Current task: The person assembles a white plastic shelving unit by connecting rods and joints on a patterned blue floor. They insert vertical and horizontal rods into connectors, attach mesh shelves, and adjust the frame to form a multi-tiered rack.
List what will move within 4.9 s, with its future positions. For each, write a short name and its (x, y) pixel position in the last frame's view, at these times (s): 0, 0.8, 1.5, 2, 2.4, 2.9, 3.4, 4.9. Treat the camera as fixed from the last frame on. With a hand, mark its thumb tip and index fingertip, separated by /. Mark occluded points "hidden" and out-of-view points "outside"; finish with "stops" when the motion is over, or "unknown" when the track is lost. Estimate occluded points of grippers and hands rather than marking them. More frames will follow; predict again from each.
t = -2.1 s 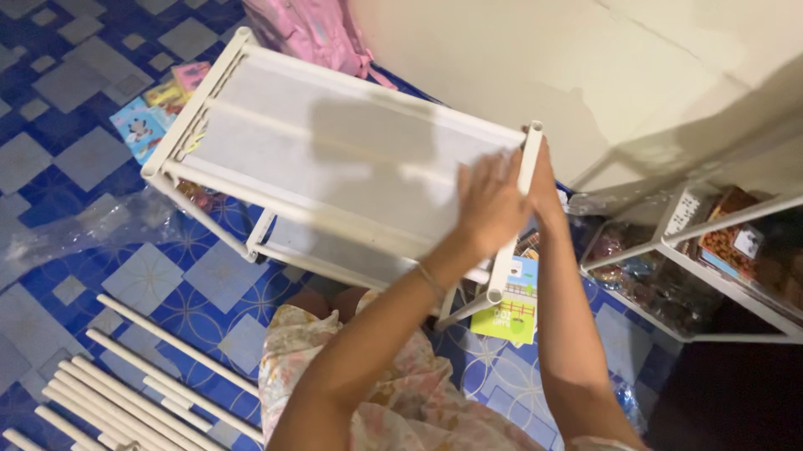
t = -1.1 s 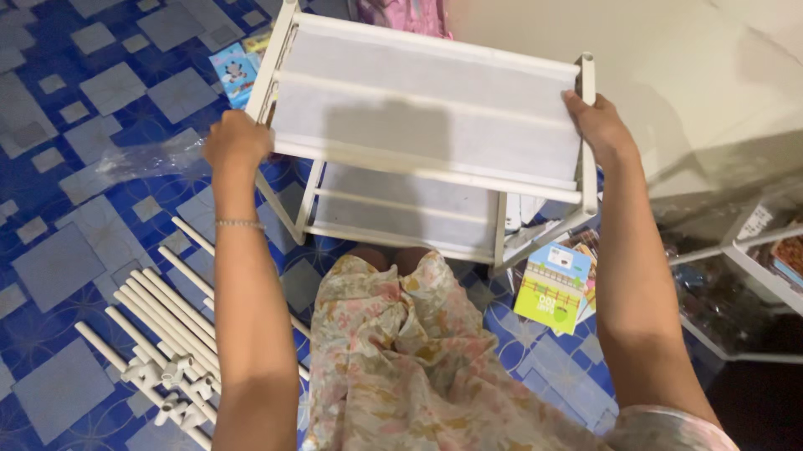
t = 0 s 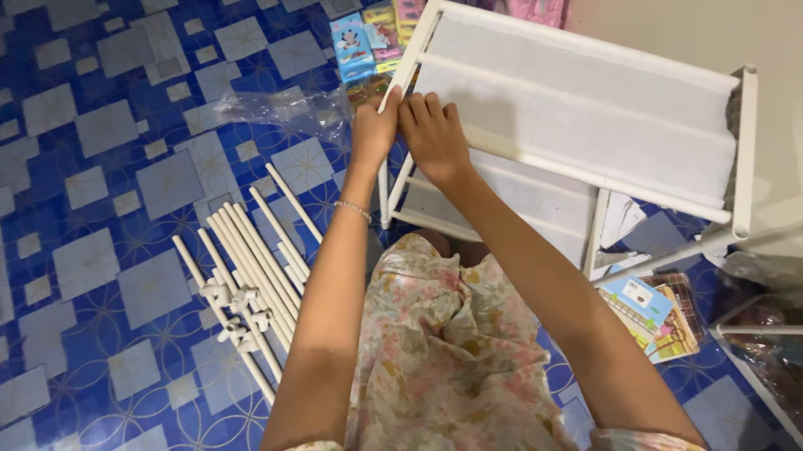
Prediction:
white fabric shelf sheet: (571, 110) (581, 102) (570, 118) (568, 118) (573, 122) (576, 120) (578, 124) (582, 128)
left hand: (394, 88)/(394, 108) (386, 81)/(395, 104) (416, 32)/(401, 60) (414, 33)/(404, 60) (415, 36)/(406, 68) (415, 36)/(402, 65) (418, 35)/(406, 66) (435, 23)/(413, 59)
right hand: (405, 124)/(404, 105) (409, 120)/(410, 101) (421, 61)/(418, 48) (417, 62)/(417, 46) (417, 62)/(413, 55) (421, 63)/(423, 52) (424, 70)/(422, 57) (429, 72)/(432, 75)

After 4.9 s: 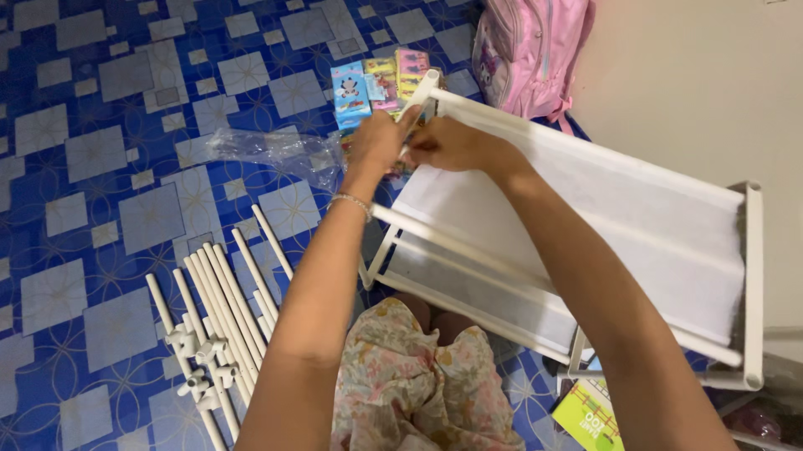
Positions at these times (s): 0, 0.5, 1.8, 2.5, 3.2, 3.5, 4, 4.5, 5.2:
white plastic rack frame: (502, 269) (498, 273) (491, 250) (494, 263) (497, 256) (500, 264) (524, 270) (519, 279) (521, 278)
white fabric shelf sheet: (571, 228) (564, 224) (547, 208) (513, 210) (513, 206) (512, 211) (548, 207) (550, 212) (555, 206)
white side bracket with three rods: (659, 246) (654, 244) (628, 236) (605, 238) (610, 234) (608, 239) (634, 234) (636, 243) (640, 241)
left hand: (419, 107)/(398, 136) (414, 108)/(399, 133) (519, 120)/(522, 94) (713, 190)/(706, 180) (717, 189)/(705, 184) (725, 189)/(709, 182) (690, 350)/(718, 326) (693, 348)/(709, 339) (679, 342)/(693, 337)
right hand: (407, 162)/(412, 161) (412, 131)/(409, 130) (718, 163)/(753, 132) (729, 186)/(729, 202) (738, 184)/(726, 197) (740, 185)/(721, 199) (753, 312)/(722, 298) (744, 349)/(707, 347) (744, 353)/(706, 348)

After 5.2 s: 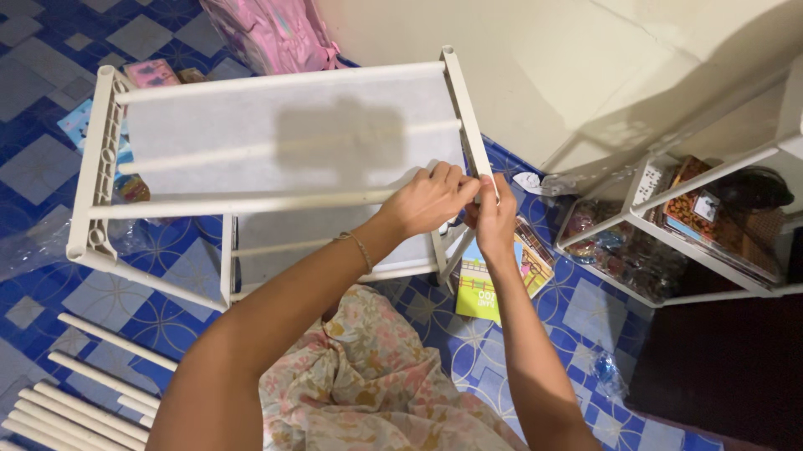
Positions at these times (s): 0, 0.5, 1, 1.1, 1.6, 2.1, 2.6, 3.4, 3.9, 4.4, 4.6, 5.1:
white plastic rack frame: (314, 219) (312, 220) (314, 221) (313, 221) (286, 213) (275, 215) (262, 209) (267, 220) (283, 221) (285, 209) (296, 202) (296, 210)
white fabric shelf sheet: (299, 140) (299, 138) (293, 149) (290, 149) (256, 133) (265, 138) (257, 130) (258, 139) (277, 147) (289, 141) (306, 124) (297, 129)
white side bracket with three rods: (383, 133) (381, 135) (376, 140) (375, 139) (349, 136) (353, 150) (347, 149) (354, 153) (368, 166) (375, 154) (383, 132) (378, 113)
left hand: (455, 196)/(459, 186) (456, 199)/(455, 194) (465, 245)/(451, 224) (429, 234)/(417, 224) (328, 190)/(338, 181) (238, 187)/(274, 172) (223, 170)/(262, 162) (199, 169)/(209, 175) (108, 138)/(90, 134) (110, 148)/(87, 140) (133, 168)/(118, 160) (143, 238)/(133, 249)
right hand: (490, 177)/(472, 189) (487, 185)/(471, 192) (489, 184)/(476, 192) (484, 189)/(473, 196) (446, 203)/(436, 209) (428, 217)/(421, 233) (407, 223)/(398, 236) (404, 230)/(427, 206) (356, 90)/(367, 69) (327, 72)/(344, 81) (337, 64)/(351, 62) (322, 79)/(311, 47)

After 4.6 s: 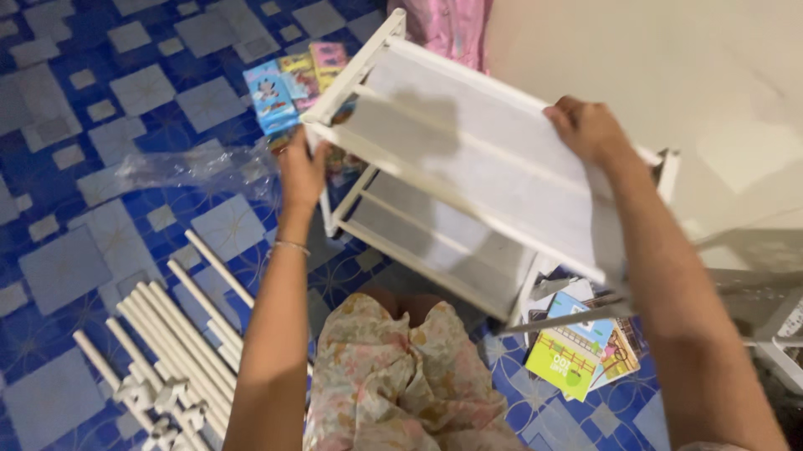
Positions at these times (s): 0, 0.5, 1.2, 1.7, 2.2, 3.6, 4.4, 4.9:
white plastic rack frame: (445, 219) (459, 232) (464, 243) (446, 241) (442, 249) (431, 252) (451, 251) (459, 259)
white fabric shelf sheet: (483, 150) (491, 159) (485, 182) (455, 189) (442, 198) (434, 206) (462, 173) (477, 171)
white side bracket with three rods: (552, 182) (573, 169) (569, 188) (553, 197) (553, 199) (554, 202) (568, 190) (579, 183)
left hand: (326, 140)/(317, 129) (327, 212)/(312, 217) (304, 225)/(276, 189) (635, 149)/(628, 131) (623, 135)/(620, 128) (626, 129)/(624, 131) (687, 273)/(701, 249) (673, 285)/(684, 270)
right hand: (549, 109)/(557, 109) (542, 123)/(549, 92) (717, 210)/(718, 204) (658, 126)/(656, 109) (668, 104)/(645, 113) (682, 99)/(656, 122) (685, 303)/(667, 281) (685, 303)/(666, 288)

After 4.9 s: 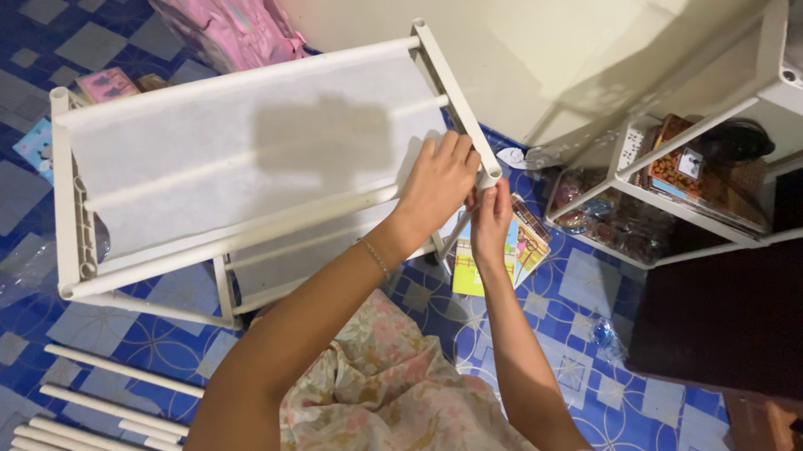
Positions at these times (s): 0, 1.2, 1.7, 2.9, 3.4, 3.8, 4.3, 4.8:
white plastic rack frame: (314, 244) (301, 220) (305, 229) (156, 439) stops
white fabric shelf sheet: (263, 160) (269, 178) (272, 187) (331, 246) (345, 285) (347, 296) (334, 358) (340, 359)
white side bracket with three rods: (358, 128) (361, 142) (368, 152) (279, 154) (225, 266) (202, 411) (201, 445) (206, 439)
left hand: (466, 180)/(465, 163) (397, 39)/(401, 17) (421, 57)/(421, 42) (154, 89)/(111, 84) (128, 292)/(22, 253) outside/(27, 428) outside outside
right hand: (492, 188)/(478, 183) (417, 105)/(410, 91) (424, 119)/(418, 105) (364, 132)/(369, 92) (191, 214)/(195, 183) outside/(59, 436) outside/(103, 428) outside/(120, 423)

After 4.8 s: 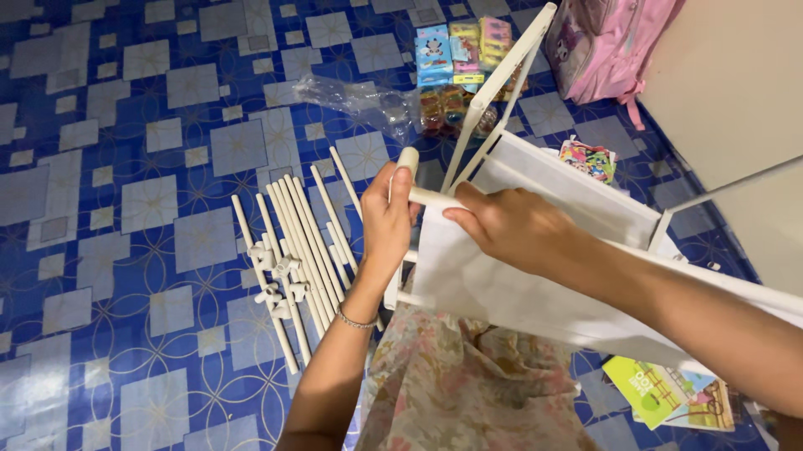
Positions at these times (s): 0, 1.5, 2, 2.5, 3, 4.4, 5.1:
white fabric shelf sheet: (590, 294) (542, 205) (622, 182) (603, 204) (572, 221) (354, 130) (351, 169)
white side bracket with three rods: (477, 257) (366, 273) (350, 289) (335, 270) (305, 284) (205, 307) (214, 278)
left hand: (404, 167)/(415, 188) (241, 232)/(269, 246) (210, 280)/(240, 293) (192, 284)/(229, 294) (151, 280)/(187, 295) (79, 408)/(130, 388) (75, 399)/(129, 380)
right hand: (451, 217)/(466, 203) (667, 164)/(670, 173) (742, 161)/(774, 164) (682, 225)/(692, 224) (653, 243)/(662, 246) (406, 114)/(413, 101) (383, 211)/(383, 205)

